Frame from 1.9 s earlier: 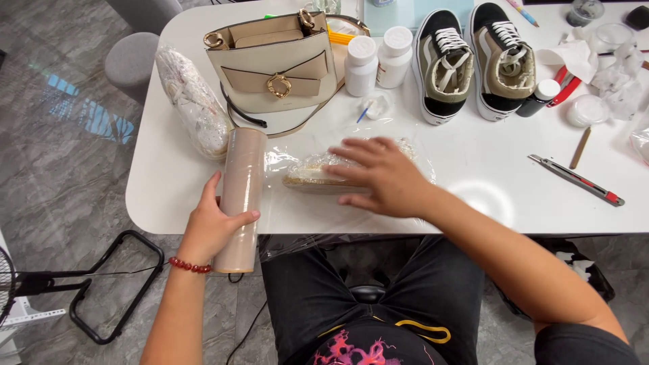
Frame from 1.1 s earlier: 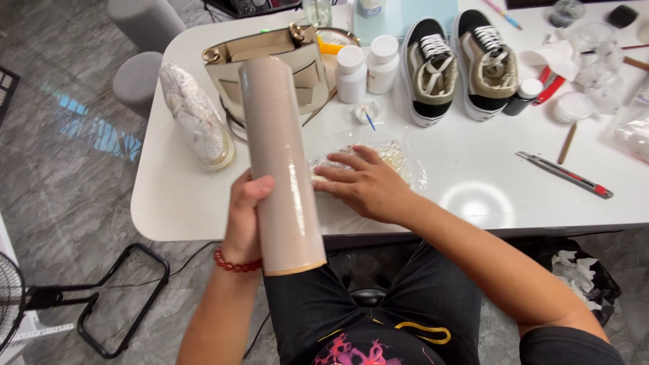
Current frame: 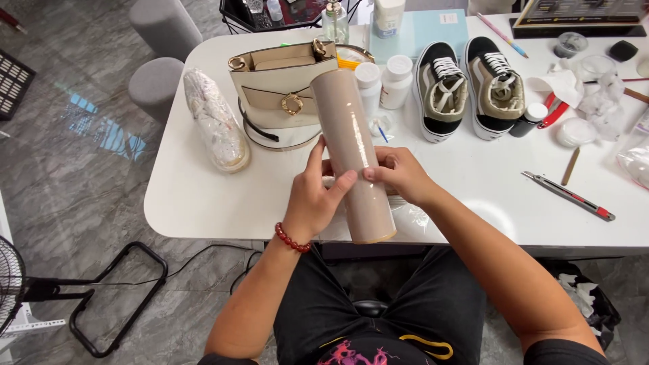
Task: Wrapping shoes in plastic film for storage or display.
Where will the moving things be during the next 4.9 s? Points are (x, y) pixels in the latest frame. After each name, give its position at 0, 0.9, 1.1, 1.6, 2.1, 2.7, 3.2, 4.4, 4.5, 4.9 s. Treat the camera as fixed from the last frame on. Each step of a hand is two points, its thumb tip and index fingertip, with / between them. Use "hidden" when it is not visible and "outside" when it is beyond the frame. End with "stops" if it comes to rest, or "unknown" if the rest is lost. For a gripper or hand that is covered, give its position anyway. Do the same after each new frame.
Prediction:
roll of plastic film: (353, 156) (382, 139) (387, 146) (417, 199) (432, 196) (484, 153) (475, 156) (464, 174) stops
white and cream sneaker: (371, 175) (348, 180) (344, 186) (316, 209) (314, 214) (306, 212) (310, 233) (317, 208) (307, 213) (316, 212)
left hand: (351, 173)/(324, 134) (301, 172)/(321, 177) (291, 179)/(310, 183) (251, 225)/(277, 223) (248, 232)/(273, 224) (265, 247)/(264, 215) (272, 285)/(265, 236) (264, 253)/(260, 224) (257, 257)/(255, 226) (256, 263)/(262, 228)
right hand: (367, 172)/(355, 161) (407, 154)/(387, 149) (411, 163)/(389, 152) (422, 231)/(431, 163) (420, 227)/(469, 156) (427, 193)/(486, 156) (454, 204)/(489, 157) (391, 175)/(378, 175) (401, 168)/(393, 167) (382, 158)/(370, 157)

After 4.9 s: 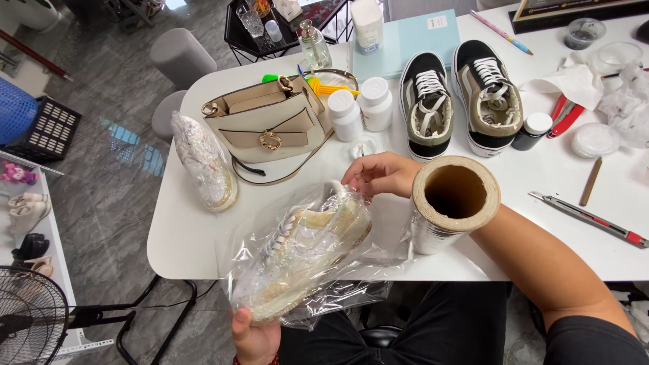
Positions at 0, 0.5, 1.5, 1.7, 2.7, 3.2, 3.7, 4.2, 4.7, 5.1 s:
roll of plastic film: (448, 208) (448, 208) (417, 260) (364, 283) (327, 287) (315, 269) (294, 267) (284, 259) (295, 253) (299, 250)
white and cream sneaker: (300, 250) (302, 240) (322, 301) (331, 296) (320, 240) (377, 215) (416, 221) (415, 216) (422, 214) (422, 214)
gray and red utility knife: (590, 220) (590, 220) (590, 220) (590, 220) (590, 220) (590, 220) (590, 220) (590, 220) (565, 213) (352, 231)
left hand: (241, 309)/(255, 265) (241, 294)/(252, 254) (226, 320)/(269, 283) (238, 316)/(286, 276) (251, 285)/(289, 255) (328, 303)/(333, 272) (307, 275)/(279, 225) (295, 259)/(291, 224) (329, 256)/(327, 224) (314, 217)/(314, 206)
right hand: (364, 189)/(352, 189) (386, 156)/(358, 156) (412, 255)/(399, 201) (359, 262)/(349, 219) (351, 206)/(341, 193) (427, 205)/(427, 177) (462, 211)/(462, 199) (465, 221)/(491, 200) (564, 233)/(565, 216) (345, 262)/(349, 227)

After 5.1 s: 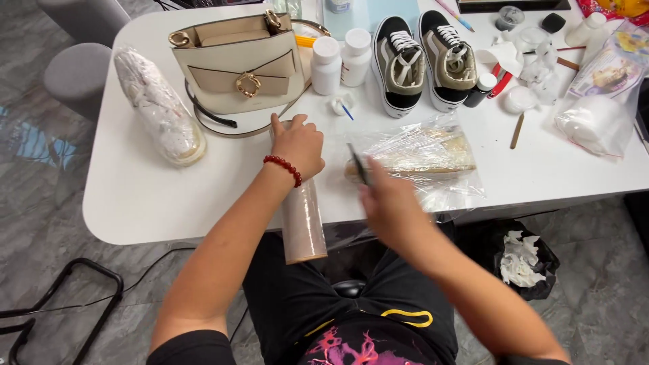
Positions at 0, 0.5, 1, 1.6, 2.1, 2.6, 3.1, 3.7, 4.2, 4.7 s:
roll of plastic film: (300, 195) (304, 193) (303, 191) (294, 189) (280, 190) (190, 168) (119, 152) (113, 150) stops
gray and red utility knife: (360, 168) (330, 145) (333, 172) (377, 277) (332, 193) (335, 197) (462, 184) (517, 127) (514, 137) (499, 156)
left hand: (316, 160)/(313, 150) (309, 156)/(309, 152) (311, 154)/(311, 151) (305, 155)/(312, 145) (291, 156)/(241, 117) (191, 141)/(87, 97) (145, 163)/(15, 156) (311, 230)/(294, 214) (335, 222)/(326, 203) (326, 196)/(319, 187)
right hand: (364, 191)/(366, 157) (328, 167)/(336, 148) (341, 198)/(340, 174) (386, 302)/(385, 277) (339, 212)/(340, 186) (342, 211)/(343, 186) (460, 198)/(450, 203) (515, 143)/(513, 132) (512, 151)/(515, 127) (468, 142)/(463, 134)

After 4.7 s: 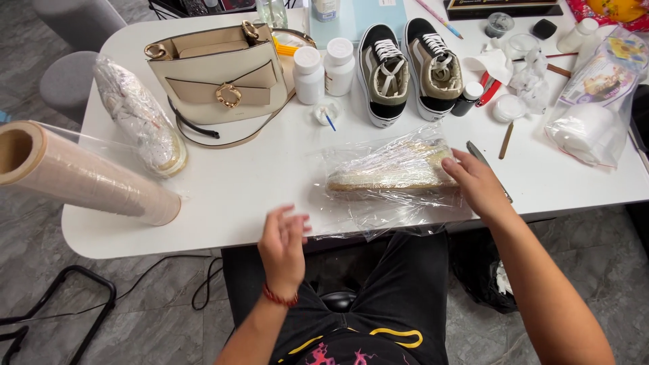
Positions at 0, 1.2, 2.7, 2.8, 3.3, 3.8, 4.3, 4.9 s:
white and cream sneaker: (393, 169) (378, 249) (306, 216) (311, 216) (315, 219) (294, 258) (318, 302) (329, 296)
left hand: (302, 217)/(296, 207) (312, 298)/(282, 239) (205, 215)/(228, 187) (210, 222)/(229, 193) (219, 252)/(256, 191) (207, 244)/(261, 205) (259, 255)/(274, 226) (289, 248)/(293, 217)
right hand: (450, 158)/(447, 149) (436, 264)/(448, 200) (420, 205)/(378, 180) (396, 200)/(357, 182) (393, 197)/(357, 183) (358, 259)/(347, 248) (336, 299)/(329, 241) (355, 246)/(327, 212)

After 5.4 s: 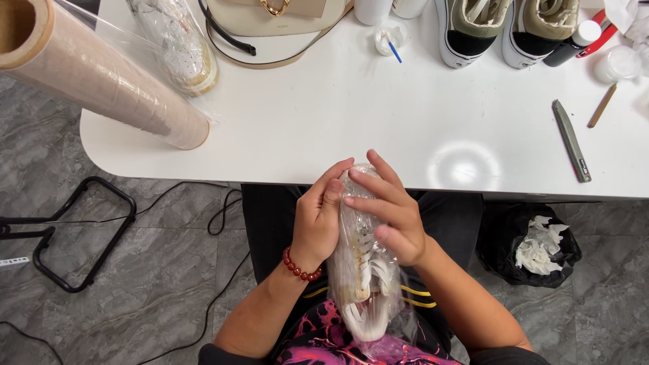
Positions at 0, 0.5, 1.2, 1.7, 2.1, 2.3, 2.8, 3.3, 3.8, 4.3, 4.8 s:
white and cream sneaker: (363, 253) (343, 207) (354, 169) (372, 170) (366, 166) (372, 167) (371, 167) (364, 165) (364, 172) (352, 172) (354, 173)
left hand: (337, 181)/(350, 162) (282, 147)/(293, 126) (278, 158)/(266, 127) (367, 169)/(373, 144) (400, 168)/(396, 135) (398, 162)/(400, 141) (397, 152)/(398, 138) (310, 134)/(318, 130) (337, 149)/(332, 137) (349, 155)/(346, 139) (256, 148)/(266, 125)
right hand: (377, 228)/(348, 201) (404, 284)/(358, 223) (404, 173)/(405, 164) (396, 149)/(385, 129) (441, 147)/(425, 128) (430, 162)/(421, 150) (464, 162)/(439, 136) (430, 154)/(424, 138) (389, 160)/(400, 144) (359, 159)/(363, 141) (421, 163)/(428, 130)

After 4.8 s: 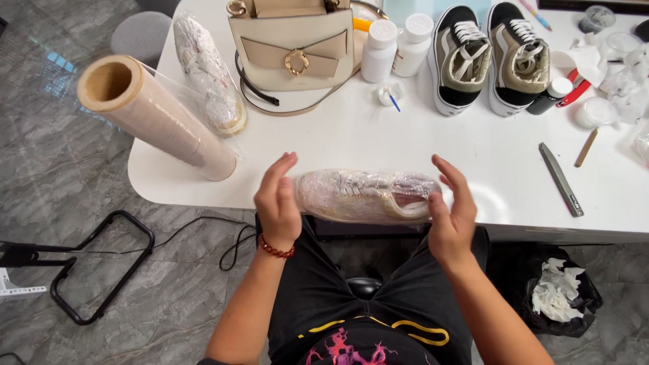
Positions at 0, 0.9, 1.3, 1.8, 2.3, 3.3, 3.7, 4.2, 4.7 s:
white and cream sneaker: (367, 197) (382, 205) (408, 227) (402, 228) (403, 224) (370, 204) (381, 203) (398, 211) (382, 219)
left hand: (284, 175)/(293, 157) (336, 198)/(331, 192) (377, 252)/(365, 223) (405, 259)/(372, 205) (405, 256)/(372, 207) (338, 226)/(369, 198) (373, 242)/(360, 193) (395, 238)/(360, 194) (391, 244)/(342, 187)
right hand: (425, 188)/(430, 162) (504, 177)/(448, 154) (487, 196)/(460, 174) (444, 241)/(448, 195) (454, 205)/(462, 159) (355, 236)/(387, 182) (397, 208)/(433, 157) (449, 205)/(450, 165) (434, 195)/(414, 163)

